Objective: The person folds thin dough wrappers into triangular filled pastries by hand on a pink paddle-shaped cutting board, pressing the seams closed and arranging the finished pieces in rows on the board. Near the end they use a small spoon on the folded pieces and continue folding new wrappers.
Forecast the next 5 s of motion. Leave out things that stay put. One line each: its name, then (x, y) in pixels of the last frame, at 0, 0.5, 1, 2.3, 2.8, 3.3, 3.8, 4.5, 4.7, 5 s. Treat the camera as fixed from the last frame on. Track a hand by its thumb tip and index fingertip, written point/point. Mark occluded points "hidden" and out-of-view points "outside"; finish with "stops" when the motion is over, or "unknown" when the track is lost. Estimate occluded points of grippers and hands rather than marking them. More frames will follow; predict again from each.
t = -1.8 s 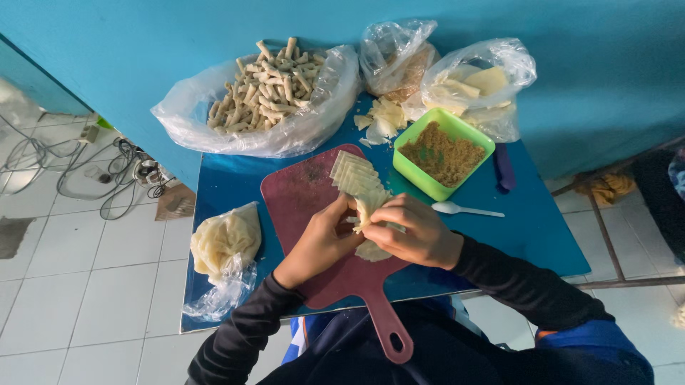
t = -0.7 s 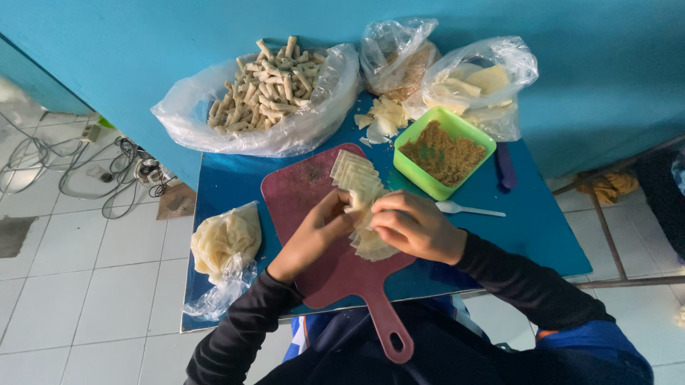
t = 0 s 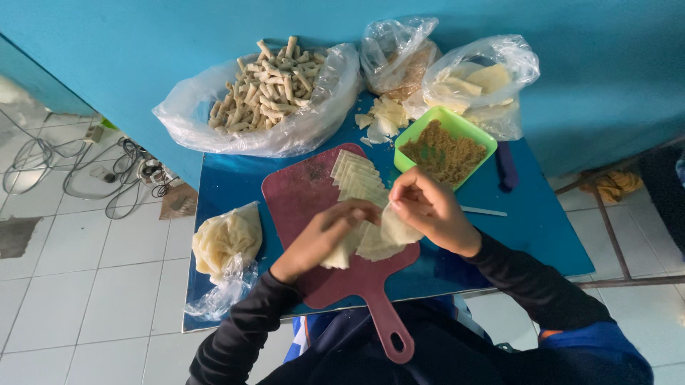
small stack of dough wrappers: (341, 249) (335, 253) (349, 263) (353, 269) (355, 281) (357, 286) (384, 252) (384, 253) (386, 253) (384, 262)
thin triangular dough wrapper: (399, 226) (373, 231) (382, 250) (395, 259) (416, 302) stops
left hand: (356, 219)/(372, 213) (358, 233)/(357, 227) (369, 260)/(365, 249) (375, 268)/(375, 261) (380, 270)/(383, 271) (385, 273)/(386, 271) (375, 271)/(384, 227) (382, 273)/(379, 252) stops
right hand: (397, 206)/(398, 197) (385, 232)/(366, 209) (392, 249)/(372, 216) (403, 255)/(382, 219) (406, 237)/(395, 215) (412, 234)/(403, 212) (387, 280)/(378, 224) (396, 270)/(400, 253) (397, 270)/(402, 255) (404, 272)/(409, 270)

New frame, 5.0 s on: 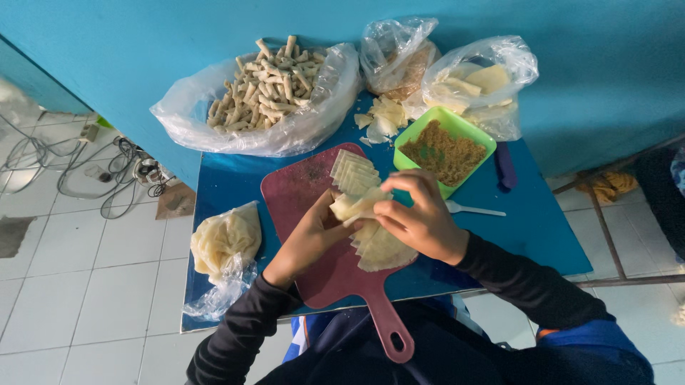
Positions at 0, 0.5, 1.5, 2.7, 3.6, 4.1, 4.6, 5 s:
small stack of dough wrappers: (358, 206) (311, 162) (302, 219) (304, 201) (266, 230) (234, 255) (223, 200) (334, 186)
small plastic bag of crumpled wrappers: (225, 250) (225, 250) (225, 250) (225, 250) (225, 250) (247, 266) (228, 238) (203, 248)
thin triangular dough wrapper: hidden (348, 178) (329, 161) (334, 175) (342, 179) (340, 190) stops
left hand: (357, 222)/(356, 201) (303, 164)/(305, 157) (313, 164)/(312, 161) (310, 191)/(293, 193) (321, 197)/(308, 185) (282, 260)/(211, 240) (264, 203)/(196, 176) (322, 196)/(293, 111)
right hand: (377, 216)/(380, 209) (363, 155)/(357, 142) (338, 145)/(327, 138) (353, 169)/(337, 145) (376, 164)/(357, 164) (378, 165)/(364, 167) (378, 171)/(359, 169) (366, 205)/(330, 154)

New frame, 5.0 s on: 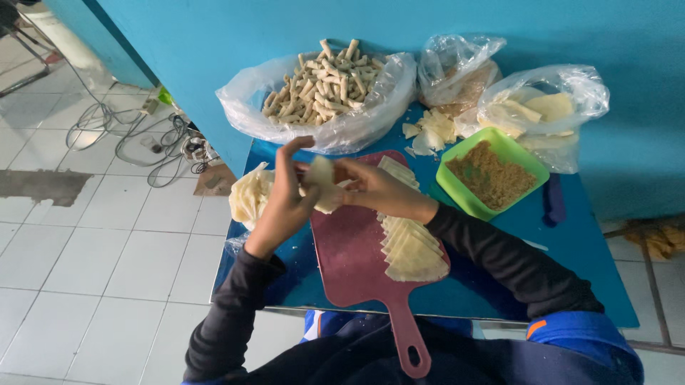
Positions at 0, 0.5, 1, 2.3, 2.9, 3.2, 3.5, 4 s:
small stack of dough wrappers: (322, 184) (340, 181) (329, 173) (326, 178) (323, 177) (311, 171) (314, 208) (301, 220)
thin triangular dough wrapper: hidden hidden hidden hidden hidden (359, 184) (354, 184) (328, 186)
left hand: (315, 188)/(307, 141) (333, 181)/(331, 175) (323, 178)/(325, 171) (325, 181)/(328, 177) (315, 173)/(319, 172) (292, 168)/(295, 164) (313, 178)/(324, 176) (314, 188)/(308, 182)
right hand: (337, 197)/(324, 166) (346, 175)/(346, 161) (341, 176)/(337, 165) (338, 181)/(334, 176) (344, 182)/(346, 176) (357, 161)/(363, 157) (350, 164)/(348, 158) (338, 185)/(326, 163)

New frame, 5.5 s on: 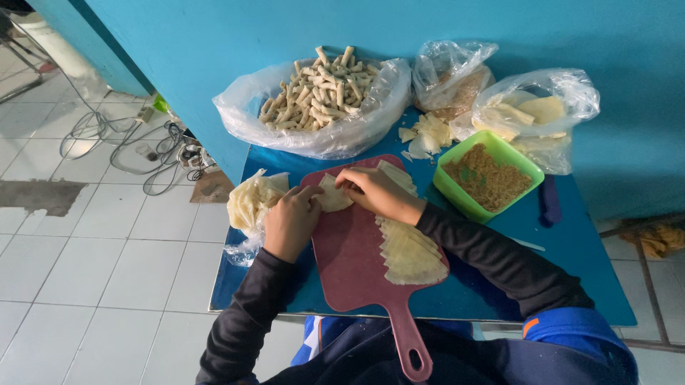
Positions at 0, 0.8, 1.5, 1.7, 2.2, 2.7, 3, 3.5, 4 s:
small stack of dough wrappers: hidden (308, 226) (329, 198) (332, 200) (324, 221) (322, 224) stops
left hand: (315, 198)/(321, 192) (305, 188)/(304, 192) (312, 189)/(315, 167) (315, 192)/(316, 171) (316, 198)/(330, 195) (323, 194)/(333, 194) (321, 194)/(330, 202) (324, 204)/(333, 201) (327, 202)/(336, 201)
right hand: (345, 194)/(339, 184) (344, 196)/(340, 190) (334, 212)/(326, 191) (336, 208)/(337, 192) (346, 199)/(347, 191) (340, 200)/(340, 189) (341, 198)/(349, 189) (346, 191)/(339, 182) (345, 195)/(348, 187)

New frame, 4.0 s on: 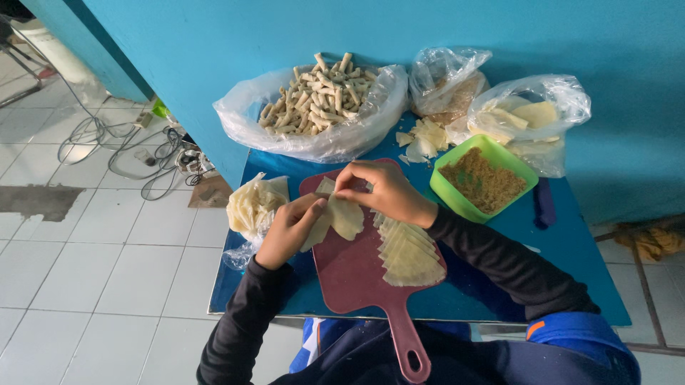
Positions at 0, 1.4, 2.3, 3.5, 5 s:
small stack of dough wrappers: (317, 228) (315, 231) (317, 231) (303, 224) (301, 230)
thin triangular dough wrapper: (346, 216) (325, 197) (327, 192) (379, 159) (329, 202)
left hand: (322, 203)/(330, 203) (327, 209)/(327, 182) (331, 206)/(327, 185) (295, 196)/(306, 199) (309, 201)/(303, 203)
right hand: (338, 197)/(341, 189) (342, 216)/(339, 202) (344, 206)/(337, 195) (389, 139)/(380, 143) (342, 194)/(338, 185)

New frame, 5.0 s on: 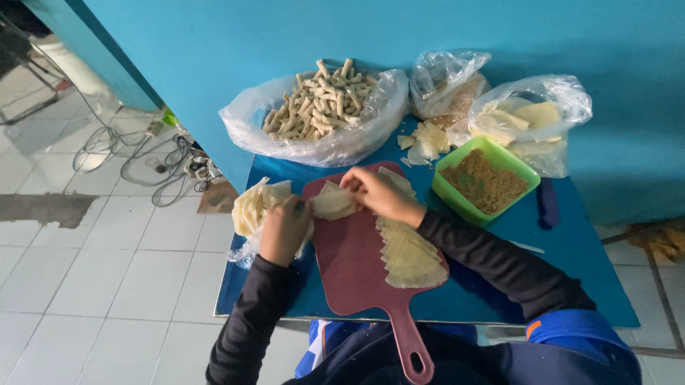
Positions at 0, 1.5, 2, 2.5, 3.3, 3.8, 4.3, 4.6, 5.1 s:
small stack of dough wrappers: (305, 230) (306, 246) (307, 235) (302, 237) (306, 247) (306, 250) (306, 252) (315, 233) (332, 200)
thin triangular dough wrapper: hidden hidden (318, 219) (330, 207) (331, 214) (334, 217) (334, 220) stops
left hand: (312, 202)/(307, 204) (319, 214)/(310, 222) (310, 208)/(314, 204) (315, 214)/(315, 201) (318, 219)/(313, 206) (320, 222)/(320, 211) (321, 223)/(320, 212) (310, 228)/(310, 202) (332, 216)/(331, 198)
right hand: (345, 194)/(341, 185) (356, 212)/(345, 195) (330, 207)/(323, 209) (344, 196)/(338, 197) (344, 211)/(341, 199) (352, 217)/(344, 204) (352, 219)/(344, 207) (335, 217)/(335, 208) (342, 204)/(335, 190)

